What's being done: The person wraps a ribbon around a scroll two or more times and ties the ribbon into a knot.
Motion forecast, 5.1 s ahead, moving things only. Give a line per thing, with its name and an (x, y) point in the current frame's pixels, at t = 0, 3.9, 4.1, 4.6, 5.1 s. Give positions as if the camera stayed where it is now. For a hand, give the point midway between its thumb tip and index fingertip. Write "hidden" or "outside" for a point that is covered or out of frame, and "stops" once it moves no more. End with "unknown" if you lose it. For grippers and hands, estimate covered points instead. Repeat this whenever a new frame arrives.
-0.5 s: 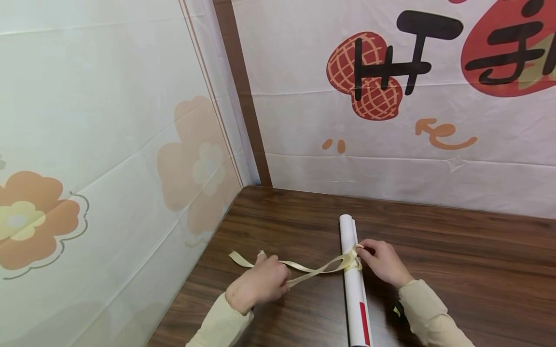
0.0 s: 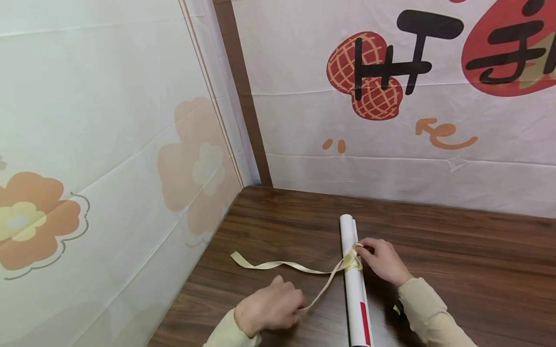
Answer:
pale yellow ribbon: (348, 260) (352, 261) (356, 277) (353, 264) (353, 266)

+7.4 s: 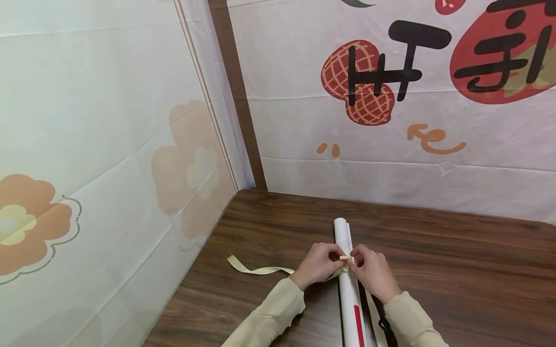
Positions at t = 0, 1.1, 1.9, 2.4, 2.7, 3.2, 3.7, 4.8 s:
left hand: (333, 261) (331, 263) (335, 265) (328, 263) (327, 266) (325, 265) stops
right hand: (339, 261) (336, 261) (338, 263) (344, 264) (342, 267) (343, 267) (348, 271) (361, 265)

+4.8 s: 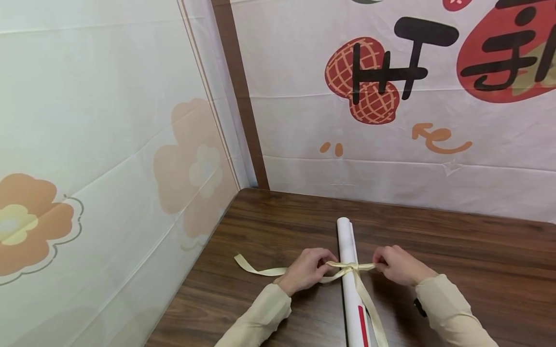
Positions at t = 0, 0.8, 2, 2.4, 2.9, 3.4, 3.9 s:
left hand: (324, 265) (330, 256) (307, 263) (311, 261) (304, 260) (302, 262) (299, 264)
right hand: (365, 265) (352, 268) (369, 267) (364, 262) (368, 263) (379, 274) (382, 276)

